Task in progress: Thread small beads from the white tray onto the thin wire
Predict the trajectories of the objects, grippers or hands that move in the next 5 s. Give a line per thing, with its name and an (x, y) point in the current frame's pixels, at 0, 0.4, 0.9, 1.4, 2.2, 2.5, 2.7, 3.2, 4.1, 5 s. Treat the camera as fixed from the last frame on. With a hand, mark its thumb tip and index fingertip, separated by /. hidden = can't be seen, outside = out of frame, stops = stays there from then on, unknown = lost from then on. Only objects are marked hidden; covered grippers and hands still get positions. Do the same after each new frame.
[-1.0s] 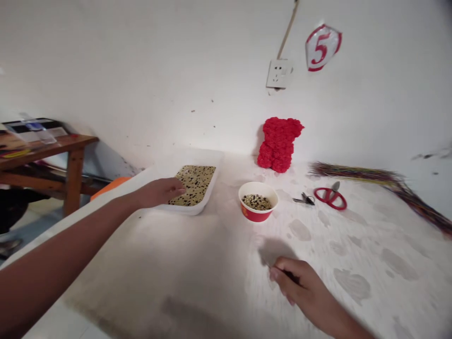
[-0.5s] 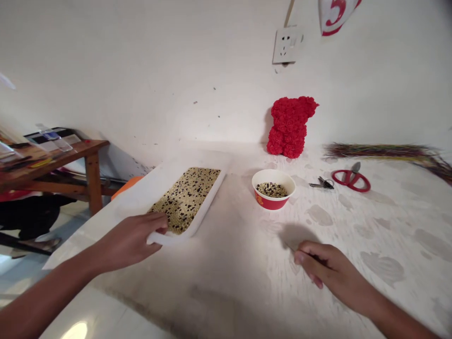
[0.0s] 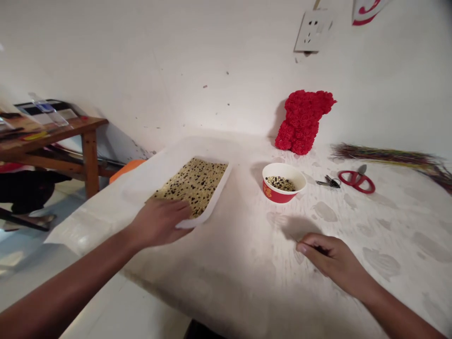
white plastic tray of beads: (185, 185) (193, 179) (191, 182) (196, 174) stops
thin dark wire: (295, 243) (298, 241) (293, 245) (293, 248) hidden hidden hidden hidden hidden (283, 234)
left hand: (185, 227)/(176, 228) (193, 221)/(184, 223) (194, 221)/(187, 221) (203, 214)/(191, 214) (210, 164)/(213, 165) (218, 162)/(221, 163) (221, 164)/(218, 164) (224, 166)/(222, 164) (228, 182)/(231, 184) (266, 237)/(266, 237)
right hand: (297, 244)/(310, 262) (302, 242)/(312, 262) (300, 246)/(306, 263) (298, 248)/(305, 264) (300, 227)/(302, 248) (310, 227)/(310, 250) (309, 225)/(310, 247) (304, 228)/(307, 250) (295, 229)/(302, 247) (288, 238)/(305, 257)

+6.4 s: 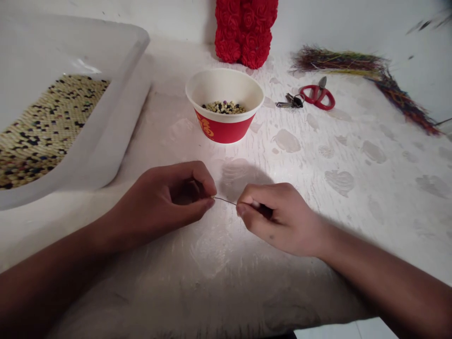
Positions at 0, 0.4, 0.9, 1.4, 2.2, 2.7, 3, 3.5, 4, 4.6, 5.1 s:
thin dark wire: (227, 201) (227, 202) (227, 201) (236, 176) (226, 193) (224, 197) (215, 167) (221, 178) (224, 170) (225, 181) (224, 182)
small cream bead: (213, 197) (213, 197) (216, 195) (228, 170) (231, 193) hidden hidden hidden hidden hidden hidden
left hand: (213, 200)/(207, 196) (213, 200)/(207, 198) (216, 198)/(209, 196) (207, 183)/(207, 173) (218, 188)/(212, 198) (217, 186)/(207, 202) (188, 149)/(187, 174) (191, 161)/(191, 182) (199, 163)/(209, 171) (206, 174)/(210, 171) (209, 179)/(205, 175)
right hand: (242, 207)/(259, 224) (241, 209)/(257, 223) (241, 210)/(254, 222) (246, 182)/(242, 198) (234, 201)/(241, 216) (226, 204)/(242, 218) (335, 142)/(331, 176) (259, 110)/(260, 127) (237, 174)/(259, 196) (243, 188)/(264, 207) (240, 188)/(260, 207)

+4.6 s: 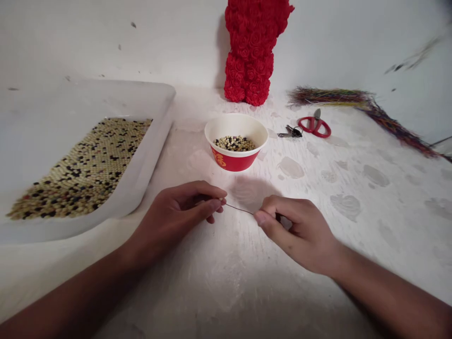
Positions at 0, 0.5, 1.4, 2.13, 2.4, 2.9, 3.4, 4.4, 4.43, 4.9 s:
white plastic tray of beads: (85, 158) (85, 158) (85, 158) (85, 158) (85, 158) (85, 158) (85, 158) (79, 170) (83, 167) (79, 175)
thin dark wire: (240, 209) (239, 209) (236, 218) (241, 202) (238, 201) (247, 214) (261, 207) (253, 204) (254, 204) (258, 206)
small cream bead: (223, 200) (222, 203) (237, 217) (386, 111) hidden hidden hidden hidden hidden hidden
left hand: (223, 202)/(226, 199) (226, 207)/(222, 202) (233, 220)/(230, 229) (221, 204)/(214, 219) (218, 202)/(214, 216) (230, 219)/(227, 225) (117, 302)/(145, 260) (83, 262)/(68, 267) (84, 262)/(68, 267) (96, 252)/(78, 255)
right hand: (257, 216)/(277, 234) (253, 215)/(273, 233) (240, 224)/(239, 222) (390, 117)/(395, 132) (268, 120)/(265, 108) (261, 204)/(268, 226) (268, 204)/(281, 232) (265, 205)/(269, 216) (265, 205)/(269, 215) (270, 198)/(272, 219)

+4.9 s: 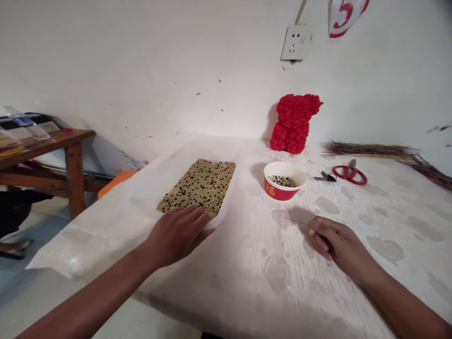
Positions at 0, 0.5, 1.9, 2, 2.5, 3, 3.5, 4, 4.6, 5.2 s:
white plastic tray of beads: (191, 185) (190, 186) (190, 187) (189, 188) (190, 189) (197, 181) (190, 186) (193, 181) (198, 179) (201, 176)
thin dark wire: (301, 223) (300, 223) (292, 229) (290, 227) (290, 229) (293, 232) stops
left hand: (218, 221)/(204, 222) (216, 227)/(202, 229) (199, 231)/(196, 225) (191, 229)/(190, 222) (192, 226)/(181, 228) (196, 218)/(186, 222) (193, 221)/(185, 222) (191, 219)/(183, 222) (196, 216)/(188, 219) (200, 211)/(192, 214)
right hand: (311, 218)/(311, 236) (308, 218)/(314, 239) (302, 224)/(314, 244) (301, 224)/(315, 244) (301, 226)/(307, 242) (301, 228)/(303, 235) (303, 225)/(314, 245) (302, 228)/(304, 237) (302, 227)/(309, 243) (302, 227)/(305, 239)

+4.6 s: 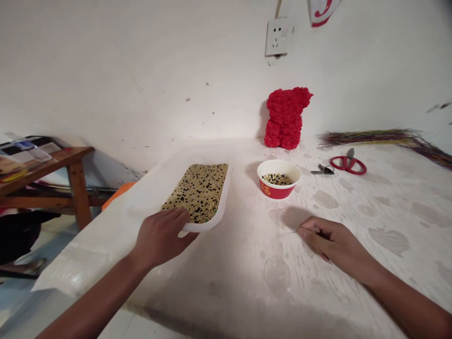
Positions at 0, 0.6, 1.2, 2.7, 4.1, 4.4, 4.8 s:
thin dark wire: (290, 231) (289, 234) (289, 238) (291, 244) (295, 243) (291, 240) (293, 240)
left hand: (190, 228)/(181, 232) (193, 222)/(185, 226) (198, 217)/(189, 221) (197, 218)/(189, 219) (201, 196)/(198, 200) (203, 195)/(202, 200) (197, 191)/(196, 193)
right hand: (297, 227)/(306, 243) (296, 228)/(302, 240) (295, 230)/(309, 246) (297, 232)/(319, 253) (300, 237)/(318, 258) (296, 231)/(313, 255) (298, 234)/(316, 256)

